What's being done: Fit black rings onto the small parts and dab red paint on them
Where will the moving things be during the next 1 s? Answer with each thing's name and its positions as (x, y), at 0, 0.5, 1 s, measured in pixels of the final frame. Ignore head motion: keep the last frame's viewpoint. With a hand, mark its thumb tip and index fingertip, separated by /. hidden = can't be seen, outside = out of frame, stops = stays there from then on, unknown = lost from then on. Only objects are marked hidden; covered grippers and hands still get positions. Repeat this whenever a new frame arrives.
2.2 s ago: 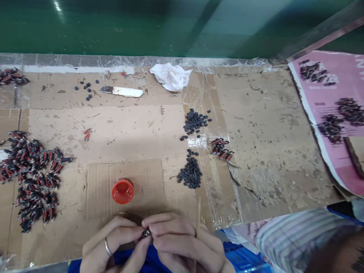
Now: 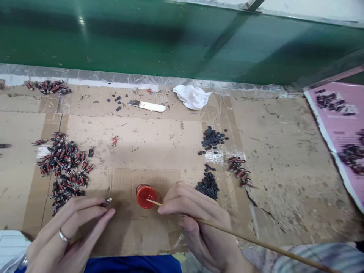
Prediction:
thin wooden stick: (242, 236) (217, 221) (225, 213)
right hand: (180, 216)/(162, 215) (160, 204)/(157, 213) (214, 212)/(189, 226)

